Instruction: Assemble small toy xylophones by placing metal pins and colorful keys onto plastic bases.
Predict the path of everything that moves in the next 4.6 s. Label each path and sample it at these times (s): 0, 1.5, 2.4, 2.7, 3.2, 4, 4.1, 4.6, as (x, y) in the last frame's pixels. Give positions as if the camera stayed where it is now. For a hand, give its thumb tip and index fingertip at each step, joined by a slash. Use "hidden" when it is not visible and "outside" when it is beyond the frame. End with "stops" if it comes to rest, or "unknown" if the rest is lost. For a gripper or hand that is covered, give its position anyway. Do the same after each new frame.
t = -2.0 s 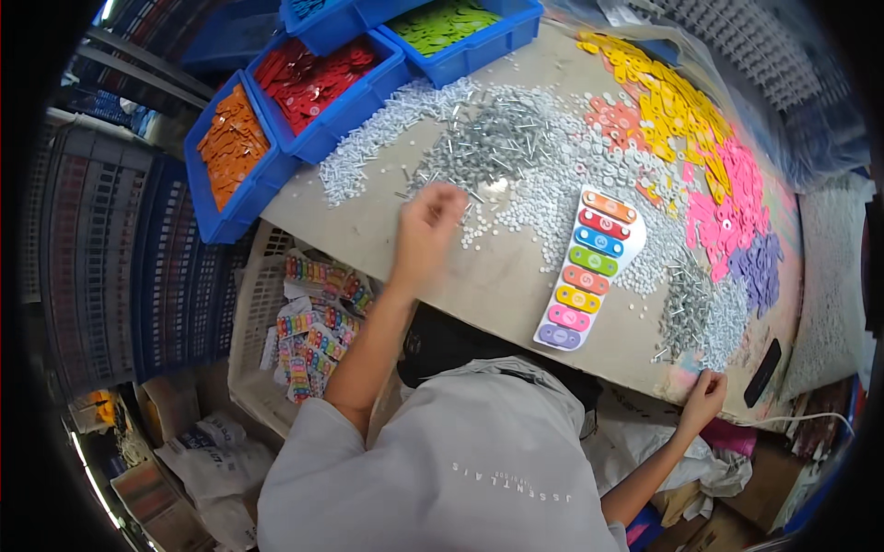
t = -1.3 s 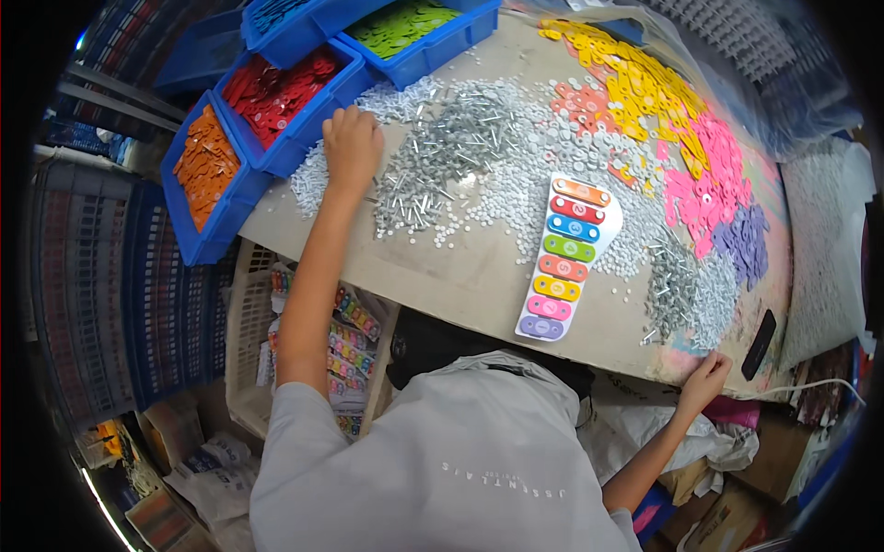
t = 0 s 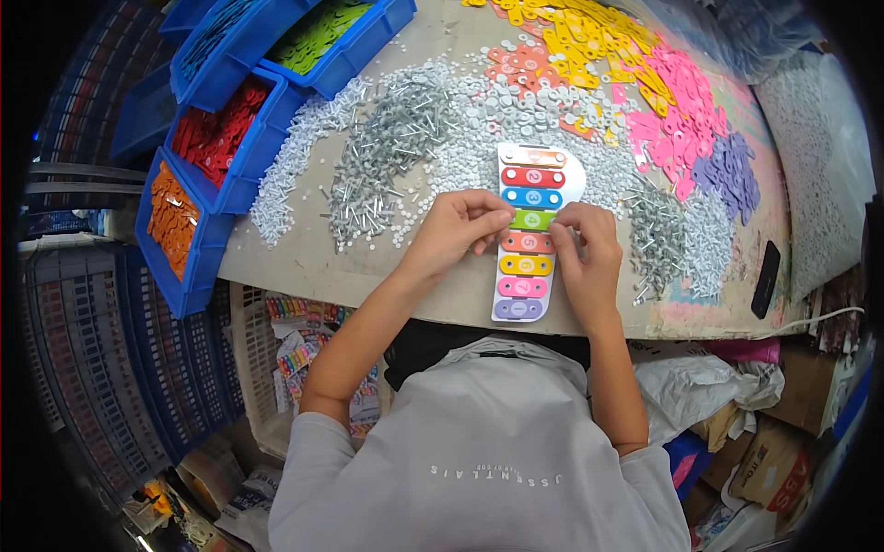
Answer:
left hand: (507, 217)/(512, 216) (399, 142)/(396, 136) (394, 170)/(399, 161) (491, 254)/(504, 249) (477, 241)/(486, 241) (487, 240)/(497, 239) (494, 237)/(502, 237) (512, 236)/(501, 216)
right hand: (557, 226)/(564, 226) (695, 239)/(699, 234) (729, 268)/(731, 268) (628, 248)/(628, 250) (554, 288)/(559, 268) (569, 261)/(578, 261) (571, 251)/(579, 250) (548, 249)/(563, 248)

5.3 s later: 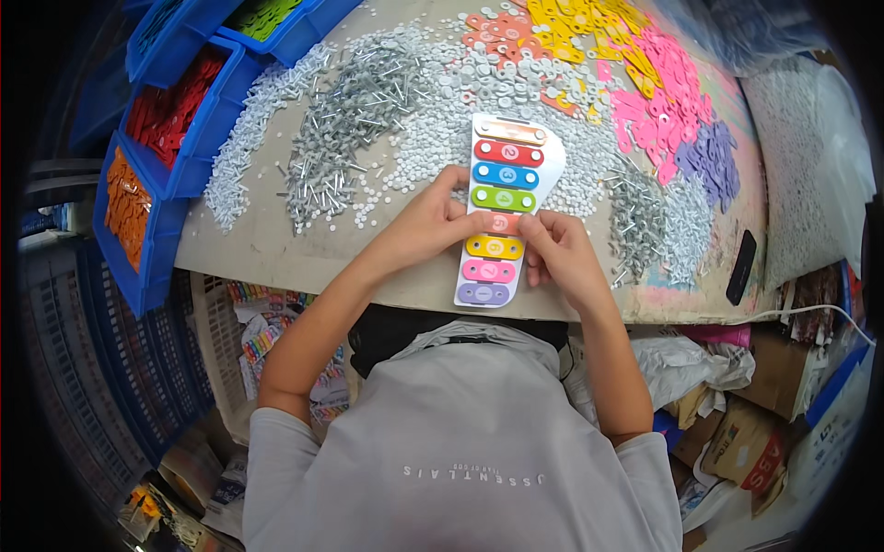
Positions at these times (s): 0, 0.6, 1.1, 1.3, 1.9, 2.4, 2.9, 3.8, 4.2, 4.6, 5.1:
left hand: (493, 220)/(482, 189) (508, 209)/(493, 177) (312, 90)/(316, 83) (294, 90)/(294, 84) (263, 98)/(261, 94) (435, 209)/(434, 200) (478, 237)/(485, 233) (508, 233)/(490, 200) (506, 227)/(489, 194) (431, 178)/(430, 163) (280, 118)/(279, 112)
right hand: (519, 217)/(521, 245) (528, 205)/(530, 232) (570, 228)/(562, 236) (592, 238)/(590, 242) (703, 273)/(706, 271) (659, 249)/(663, 251) (534, 239)/(543, 238) (527, 228)/(533, 226) (523, 225)/(523, 218) (554, 222)/(554, 222) (604, 246)/(604, 249)

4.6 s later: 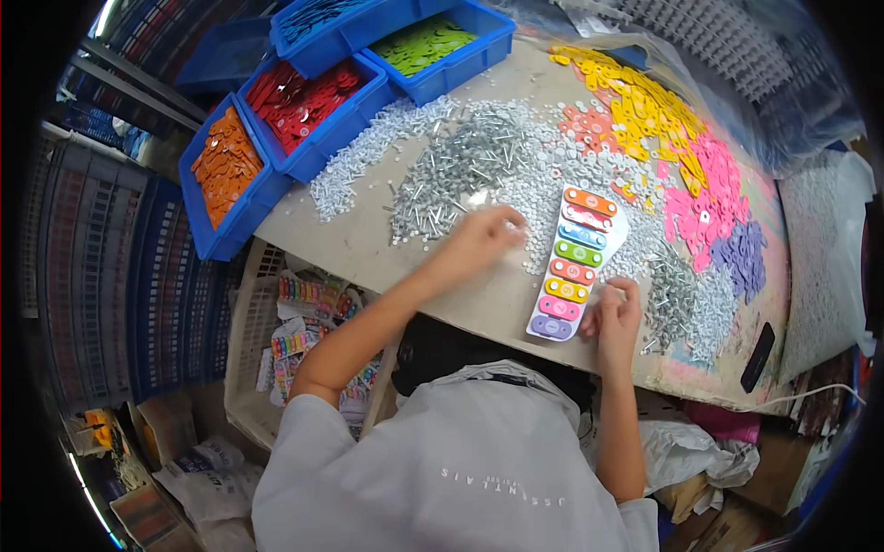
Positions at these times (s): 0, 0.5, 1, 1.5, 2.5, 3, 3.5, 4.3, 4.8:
left hand: (516, 231)/(516, 220) (394, 146)/(394, 141) (480, 265)/(486, 262) (532, 304)/(539, 301) (555, 302)/(552, 270) (562, 308)/(566, 274) (401, 162)/(398, 161) (368, 176)/(367, 174) (527, 324)/(530, 322)
right hand: (604, 290)/(603, 290) (640, 316)/(640, 319) (708, 369)/(710, 371) (645, 333)/(648, 327) (567, 314)/(573, 318) (573, 308)/(571, 323) (602, 311)/(596, 323) (715, 360)/(721, 358) (615, 335)/(616, 341)

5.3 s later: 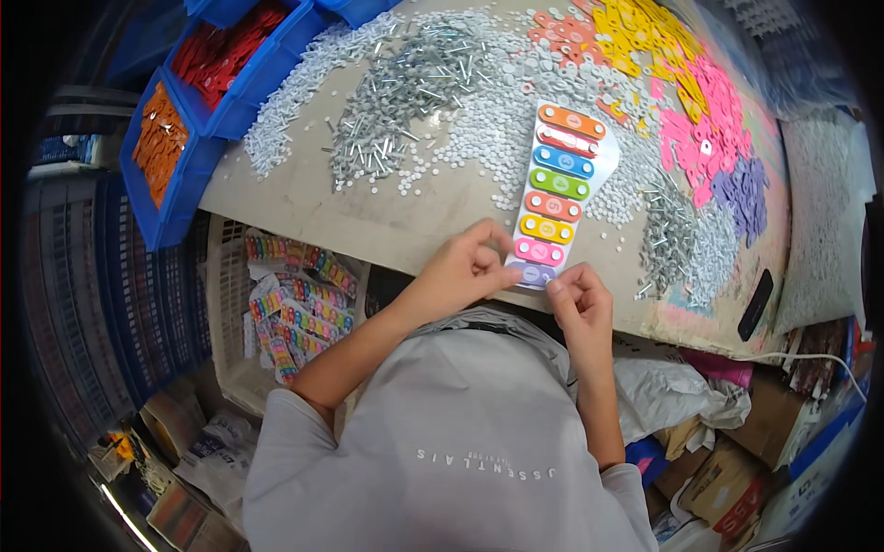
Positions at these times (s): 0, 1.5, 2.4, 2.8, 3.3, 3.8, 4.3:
toy xylophone with colorful keys: (557, 195) (294, 269) (280, 298) hidden hidden hidden hidden
left hand: (510, 272)/(506, 246) (326, 273)/(305, 269) (291, 294)/(286, 305) (331, 240)/(320, 234) (473, 258)/(485, 246) (470, 252)/(475, 240) (470, 242)/(477, 231)
right hand: (549, 281)/(552, 287) (451, 292)/(444, 271) (510, 223)/(509, 224) (490, 244)/(490, 243) (602, 2)/outside outside outside

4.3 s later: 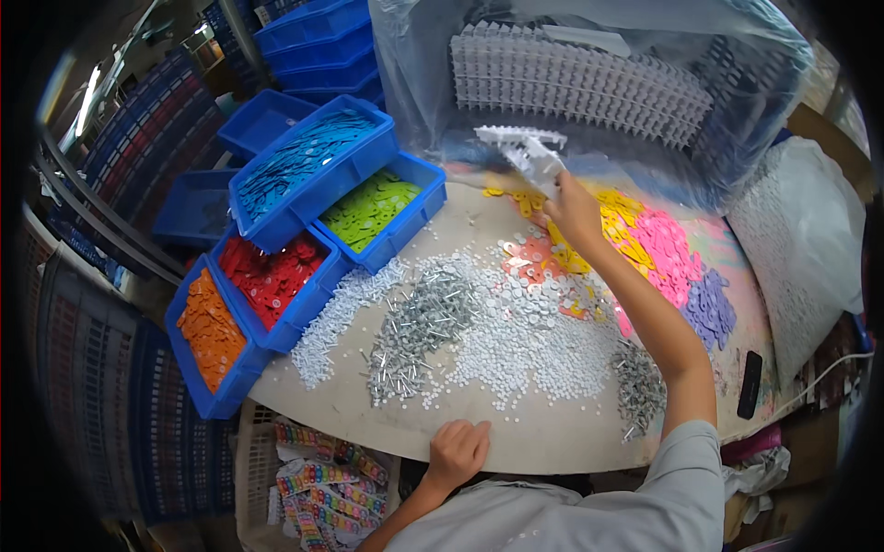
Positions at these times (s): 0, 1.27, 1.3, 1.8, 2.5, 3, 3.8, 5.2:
white plastic xylophone base: (540, 167) (544, 403) (540, 404) (529, 395) (536, 403) stops
white plastic xylophone base: (519, 135) (502, 190) stops
white plastic xylophone base: (522, 153) (573, 208) stops
left hand: (483, 432)/(487, 424) (513, 447)/(507, 419) (515, 451)/(512, 422) (526, 443)/(519, 412) (420, 362)/(424, 358) (445, 365)/(446, 358) (527, 352)/(525, 344) (433, 335)/(435, 327)
right hand: (549, 199)/(555, 179) (575, 344)/(569, 334) (567, 348)/(563, 338) (621, 355)/(622, 349) (626, 355)/(627, 353) (561, 353)/(560, 339) (561, 348)/(558, 336) (634, 348)/(635, 345)

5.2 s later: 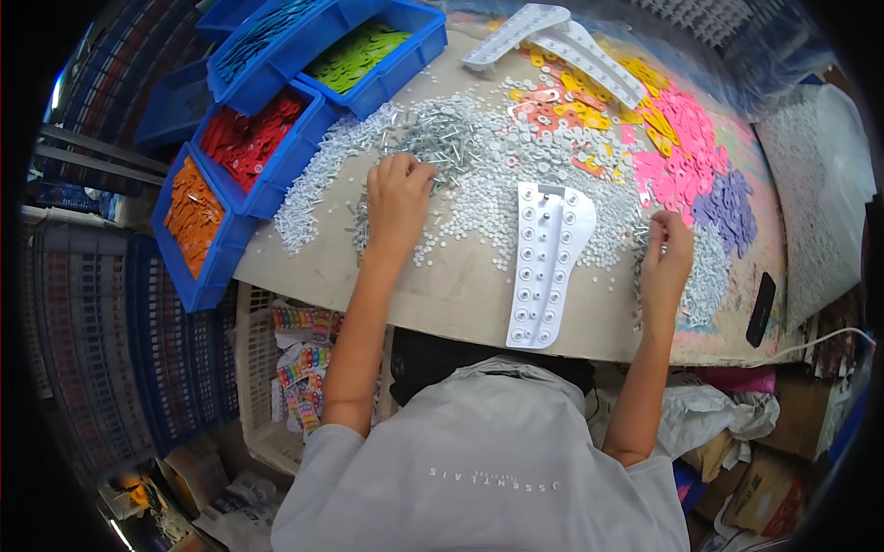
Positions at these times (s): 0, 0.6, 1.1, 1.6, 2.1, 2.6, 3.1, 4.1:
left hand: (430, 184)/(432, 175) (478, 215)/(483, 208) (530, 250)/(531, 238) (549, 262)/(548, 256) (420, 190)/(410, 188) (423, 192)/(415, 187) (489, 241)/(486, 232) (453, 226)/(447, 222)
right hand: (655, 225)/(657, 222) (555, 241)/(557, 231) (643, 233)/(646, 219) (638, 234)/(641, 231) (634, 241)/(638, 235) (557, 277)/(559, 270) (603, 252)/(605, 242) (637, 256)/(640, 256)

